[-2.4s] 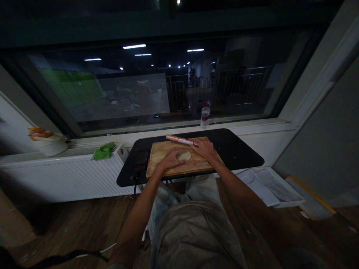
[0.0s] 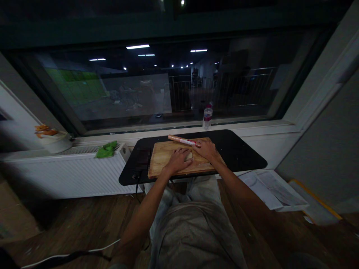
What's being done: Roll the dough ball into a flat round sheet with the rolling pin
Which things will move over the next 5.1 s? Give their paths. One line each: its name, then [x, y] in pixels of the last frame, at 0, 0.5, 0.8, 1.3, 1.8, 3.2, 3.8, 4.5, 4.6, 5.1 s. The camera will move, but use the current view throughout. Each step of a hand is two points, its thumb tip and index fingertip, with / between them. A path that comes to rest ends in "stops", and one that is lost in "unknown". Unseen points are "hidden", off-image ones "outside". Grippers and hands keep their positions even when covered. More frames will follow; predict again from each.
left hand: [192, 159]/[192, 152] [192, 159]/[191, 151] [191, 159]/[191, 152] [192, 159]/[185, 152] [192, 159]/[186, 150] [191, 160]/[189, 150] [192, 160]/[192, 154] [191, 161]/[192, 154] [189, 161]/[190, 154] [186, 161]/[183, 151]

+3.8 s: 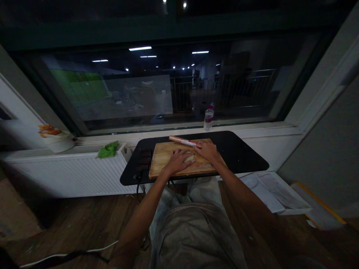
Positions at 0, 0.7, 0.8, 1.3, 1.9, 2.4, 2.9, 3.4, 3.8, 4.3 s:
wooden rolling pin with red and white label: [190, 143] [191, 143] [191, 144] [191, 143] [190, 143] [186, 150] [186, 151] [185, 152] [186, 153] [187, 155]
left hand: [194, 161]/[193, 155] [192, 162]/[193, 155] [190, 162]/[191, 155] [187, 162]/[185, 152] [185, 161]/[181, 151] [174, 146]/[175, 146] [177, 147]/[177, 144] [177, 149]/[178, 145] [175, 151]/[175, 151] [175, 154]/[176, 154]
right hand: [195, 145]/[196, 143] [195, 145]/[198, 144] [195, 146]/[198, 144] [195, 145]/[198, 143] [194, 145]/[197, 143] [192, 152]/[195, 149] [196, 144]/[193, 143] [195, 145]/[196, 142] [195, 150]/[196, 146] [199, 150]/[200, 151]

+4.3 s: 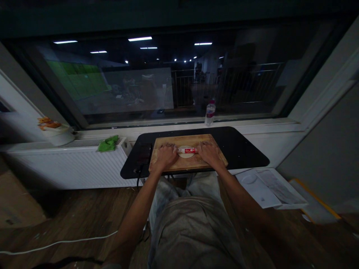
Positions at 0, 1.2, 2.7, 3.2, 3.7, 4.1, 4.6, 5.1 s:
right hand: [199, 145]/[200, 146] [200, 148]/[201, 145] [197, 140]/[197, 135] [197, 142]/[197, 141] [198, 143]/[198, 141] [199, 144]/[199, 145] stops

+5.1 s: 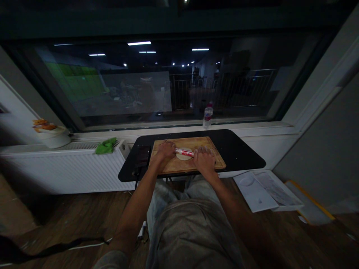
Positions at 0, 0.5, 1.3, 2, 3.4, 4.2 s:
right hand: [196, 150]/[199, 149] [195, 154]/[197, 150] [195, 151]/[197, 149] [194, 143]/[196, 144] [196, 146]/[198, 149] [199, 149]/[198, 150]

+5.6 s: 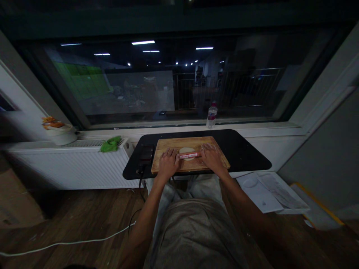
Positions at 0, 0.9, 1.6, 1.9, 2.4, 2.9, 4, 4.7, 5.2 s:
wooden rolling pin with red and white label: [189, 155] [189, 157] [189, 155] [188, 154] [188, 150] [187, 148] [188, 148] [188, 150] [188, 152]
left hand: [177, 155]/[178, 151] [177, 155]/[178, 152] [177, 152]/[178, 150] [177, 151]/[178, 150] [177, 145]/[177, 146] [177, 144]/[177, 143] unknown
right hand: [202, 149]/[201, 146] [204, 154]/[203, 148] [203, 150]/[201, 148] [201, 148]/[200, 149] [200, 142]/[199, 141] [197, 139]/[198, 138] [197, 140]/[198, 141] [199, 144]/[199, 144] [199, 146]/[200, 149]

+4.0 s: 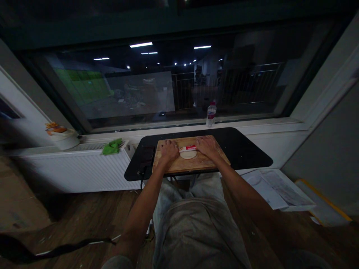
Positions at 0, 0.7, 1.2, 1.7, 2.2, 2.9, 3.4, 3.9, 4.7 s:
right hand: [197, 139]/[198, 140] [199, 143]/[199, 143] [199, 145]/[200, 147] [200, 146]/[201, 149] [199, 142]/[198, 139] [195, 136]/[196, 138] [195, 136]/[195, 139] [190, 140]/[194, 136] [195, 138]/[196, 139]

